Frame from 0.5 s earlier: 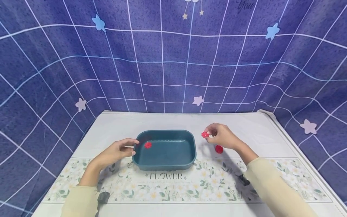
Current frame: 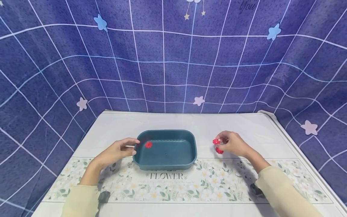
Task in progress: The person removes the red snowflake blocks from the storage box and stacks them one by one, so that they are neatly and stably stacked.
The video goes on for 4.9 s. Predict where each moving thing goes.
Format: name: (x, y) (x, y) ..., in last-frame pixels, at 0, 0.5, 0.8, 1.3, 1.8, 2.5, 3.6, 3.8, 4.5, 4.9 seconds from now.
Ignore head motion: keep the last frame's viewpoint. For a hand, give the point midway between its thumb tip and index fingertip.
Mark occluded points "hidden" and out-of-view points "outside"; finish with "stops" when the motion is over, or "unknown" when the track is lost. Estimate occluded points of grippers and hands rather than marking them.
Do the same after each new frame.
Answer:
red snowflake block: (216, 142) (221, 147) stops
right hand: (214, 144) (219, 149) (218, 149) (218, 149) (217, 149) (216, 137) (171, 134) (162, 136) (147, 143) (146, 146)

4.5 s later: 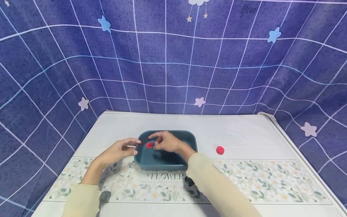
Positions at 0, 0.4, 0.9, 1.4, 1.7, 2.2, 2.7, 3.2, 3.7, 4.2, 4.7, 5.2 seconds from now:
red snowflake block: (149, 145) (149, 145) (150, 145) (151, 148) (150, 149) (150, 150) (150, 150) (152, 146) (160, 139) (173, 133) (190, 135) (208, 138)
right hand: (148, 143) (147, 146) (148, 146) (148, 149) (148, 150) (146, 151) (146, 151) (149, 148) (157, 141) (171, 135) (187, 137) (205, 140)

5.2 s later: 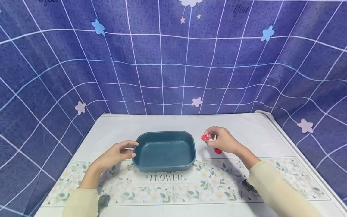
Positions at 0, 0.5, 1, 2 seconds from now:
red snowflake block: (205, 137) (218, 143) (220, 147) (219, 147)
right hand: (202, 140) (215, 145) (217, 148) (216, 150)

